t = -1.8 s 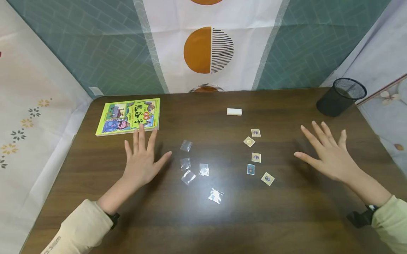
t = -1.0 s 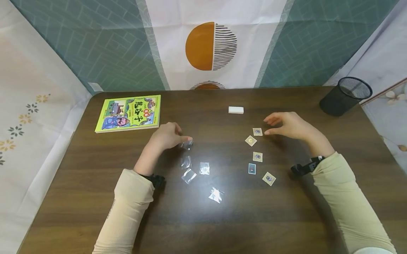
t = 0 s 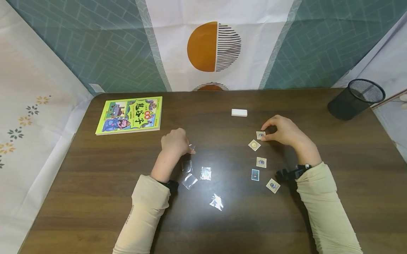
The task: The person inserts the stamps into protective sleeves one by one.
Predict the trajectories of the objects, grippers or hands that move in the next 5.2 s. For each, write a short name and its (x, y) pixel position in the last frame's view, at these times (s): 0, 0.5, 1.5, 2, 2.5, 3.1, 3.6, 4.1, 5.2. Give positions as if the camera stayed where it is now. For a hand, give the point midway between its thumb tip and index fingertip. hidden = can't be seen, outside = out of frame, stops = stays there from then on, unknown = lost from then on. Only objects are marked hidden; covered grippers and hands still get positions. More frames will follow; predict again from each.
beige postage stamp: (261, 135) (261, 136) (267, 132) (257, 117) (252, 118) (243, 126) (242, 128) (240, 130) (237, 130)
clear plastic sleeve: (191, 147) (188, 137) (197, 127) (211, 133) (218, 137) (221, 141) (224, 139) (221, 131) (225, 140)
left hand: (188, 150) (187, 140) (199, 126) (210, 135) (217, 138) (222, 137) (223, 137) (221, 133) (227, 139)
right hand: (261, 135) (261, 136) (266, 133) (258, 118) (254, 119) (247, 126) (244, 129) (241, 131) (238, 129)

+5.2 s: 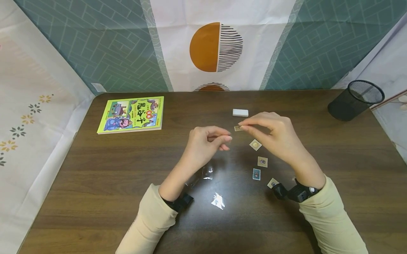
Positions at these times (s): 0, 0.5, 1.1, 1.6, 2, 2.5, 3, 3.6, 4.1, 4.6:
beige postage stamp: (239, 128) (239, 131) (238, 132) (237, 135) (237, 138) stops
right hand: (241, 128) (240, 130) (239, 131) (239, 134) (238, 138) stops

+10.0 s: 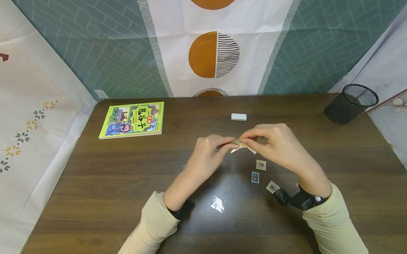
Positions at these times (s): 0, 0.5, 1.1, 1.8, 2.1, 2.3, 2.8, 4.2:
beige postage stamp: (241, 144) (242, 145) (238, 145) (229, 133) (228, 134) (228, 135) (226, 135) (229, 142)
clear plastic sleeve: (235, 147) (238, 145) (236, 145) (228, 133) (227, 134) (228, 135) (226, 135) (229, 142)
left hand: (235, 144) (235, 144) (235, 145) (228, 136) (228, 137) (229, 138) (230, 138) (232, 145)
right hand: (241, 142) (242, 144) (238, 145) (236, 137) (235, 140) (235, 141) (233, 145) (234, 145)

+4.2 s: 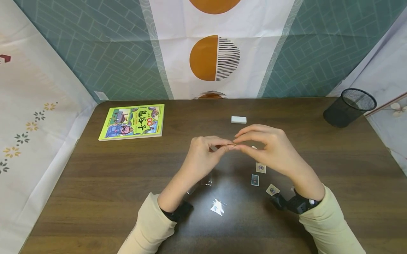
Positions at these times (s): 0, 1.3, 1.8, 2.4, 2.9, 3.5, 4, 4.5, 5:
beige postage stamp: (230, 145) (227, 148) (225, 144) (224, 143) (225, 145) (207, 138) (190, 146) (190, 151) (190, 152)
clear plastic sleeve: (230, 145) (227, 148) (225, 144) (224, 143) (225, 145) (207, 138) (190, 146) (190, 151) (190, 152)
left hand: (232, 147) (231, 149) (230, 146) (230, 146) (231, 147) (208, 139) (189, 149) (186, 153) (186, 155)
right hand: (235, 147) (231, 155) (231, 151) (229, 150) (230, 152) (237, 153) (249, 161) (267, 171) (271, 176)

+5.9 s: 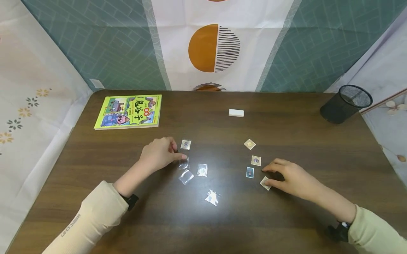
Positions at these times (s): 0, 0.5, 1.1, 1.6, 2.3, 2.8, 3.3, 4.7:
beige postage stamp: (266, 183) (268, 183) (269, 183) (275, 174) (263, 148) (242, 142) (237, 146) (233, 148)
clear plastic sleeve: (184, 163) (184, 163) (181, 156) (174, 153) (216, 149) (229, 149) (225, 147) (226, 150)
left hand: (178, 155) (179, 167) (177, 158) (177, 151) (218, 156) (228, 153) stops
right hand: (263, 178) (266, 183) (268, 183) (274, 172) (266, 147) (248, 140) (240, 144) (234, 147)

